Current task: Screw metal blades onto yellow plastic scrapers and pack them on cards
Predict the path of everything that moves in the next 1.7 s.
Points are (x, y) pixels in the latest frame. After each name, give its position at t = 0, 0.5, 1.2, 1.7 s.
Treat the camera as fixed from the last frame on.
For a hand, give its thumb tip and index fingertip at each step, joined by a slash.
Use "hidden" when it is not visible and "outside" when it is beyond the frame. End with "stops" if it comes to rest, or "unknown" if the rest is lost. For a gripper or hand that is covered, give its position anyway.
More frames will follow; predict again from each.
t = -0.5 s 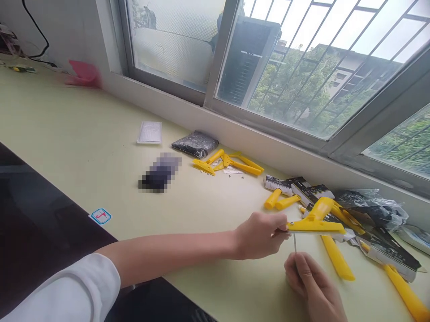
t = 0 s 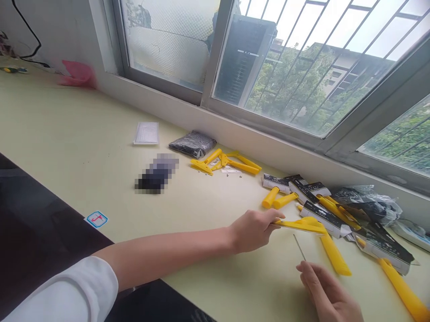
yellow plastic scraper with metal blade: (304, 224) (300, 228) (277, 208) (279, 211)
small metal screwdriver: (304, 259) (300, 254) (294, 245) (296, 244)
left hand: (277, 226)/(285, 221) (276, 228)/(282, 228) (270, 221)/(261, 213) (273, 226)/(264, 217)

